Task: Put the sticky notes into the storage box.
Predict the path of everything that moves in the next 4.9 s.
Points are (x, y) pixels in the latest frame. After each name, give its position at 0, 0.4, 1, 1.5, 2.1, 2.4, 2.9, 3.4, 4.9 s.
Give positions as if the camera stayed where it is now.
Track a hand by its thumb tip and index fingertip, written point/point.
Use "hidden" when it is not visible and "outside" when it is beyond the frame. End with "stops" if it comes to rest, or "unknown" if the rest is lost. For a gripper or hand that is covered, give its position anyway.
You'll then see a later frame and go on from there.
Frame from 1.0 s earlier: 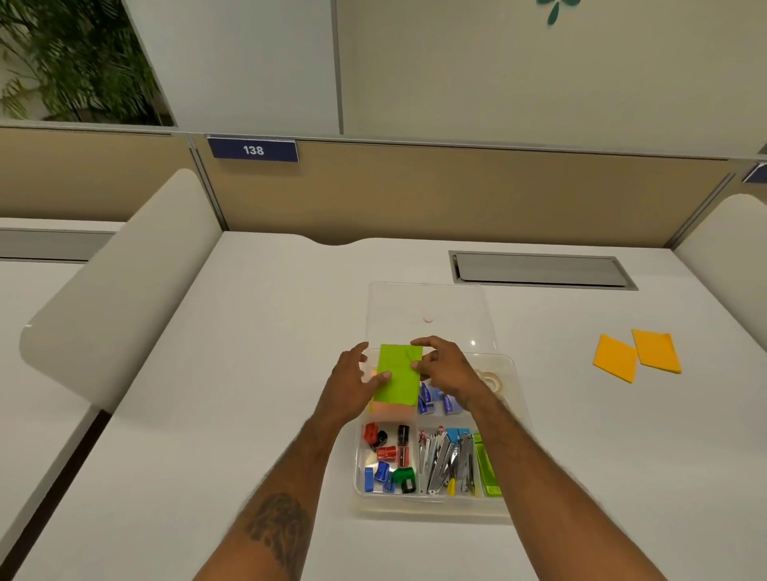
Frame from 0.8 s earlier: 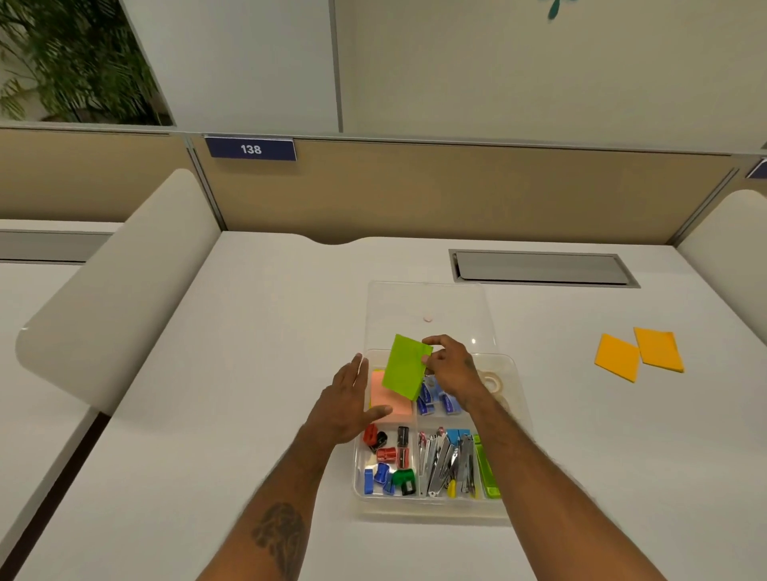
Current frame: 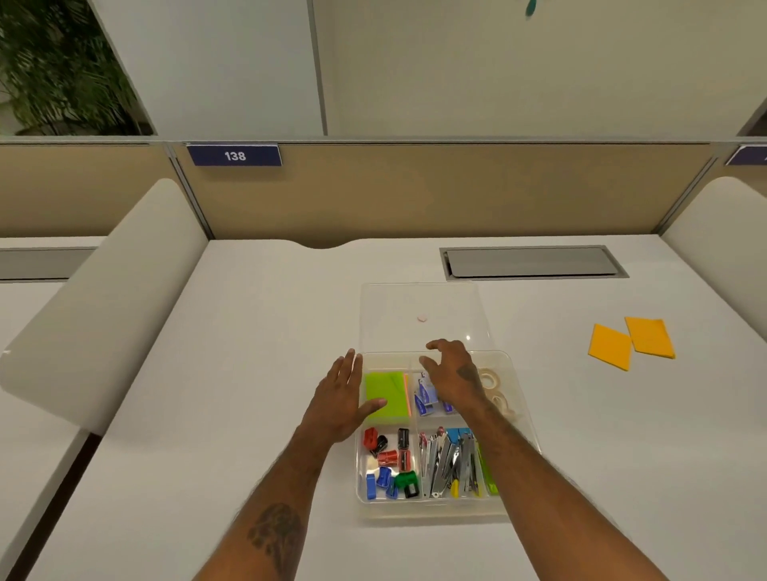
orange sticky note pad: (610, 346) (610, 346) (610, 346) (618, 342) (600, 358) (580, 346) (484, 339) (353, 364) (383, 409)
orange sticky note pad: (650, 337) (650, 337) (650, 337) (645, 327) (644, 345) (641, 351) (548, 344) (419, 361) (391, 375)
left hand: (384, 397)/(356, 353) (462, 371)/(438, 325) (605, 355)/(583, 317) (634, 358)/(589, 324) (596, 348)/(578, 353) (574, 337)/(563, 344) (474, 329)/(464, 327) (331, 354)/(334, 355) (389, 418)/(358, 371)
right hand: (422, 356)/(428, 347) (527, 358)/(547, 347) (641, 350)/(659, 341) (638, 333)/(659, 327) (652, 347)/(668, 334) (648, 342)/(650, 340) (564, 330)/(564, 320) (441, 344)/(437, 339) (417, 357)/(407, 349)

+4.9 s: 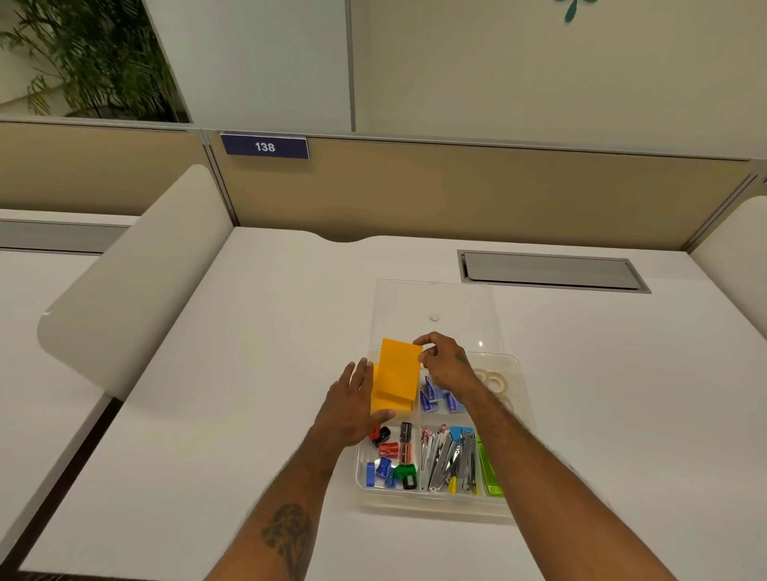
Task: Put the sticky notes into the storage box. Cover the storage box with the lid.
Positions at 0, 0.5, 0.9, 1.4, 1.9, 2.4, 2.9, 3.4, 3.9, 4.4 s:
orange sticky note pad: (399, 369) (396, 386) stops
clear plastic lid: (434, 316) (434, 316) (434, 316) (434, 316) (437, 314) (445, 277) (443, 368) (444, 414) stops
left hand: (394, 410)/(367, 362) (389, 404)/(360, 352) (395, 355)/(365, 324) (403, 308)/(380, 306) (400, 279)/(375, 291) (325, 243)/(379, 256) (363, 367)/(358, 343) (368, 410)/(362, 387) (370, 426)/(360, 399) (377, 394)/(360, 373)
right hand: (425, 353)/(416, 345) (432, 350)/(428, 346) (481, 329)/(485, 331) (492, 311)/(501, 312) (494, 291)/(506, 299) (594, 263)/(532, 271) (525, 383)/(534, 352) (526, 419)/(533, 393) (534, 421)/(534, 400) (518, 407)/(534, 381)

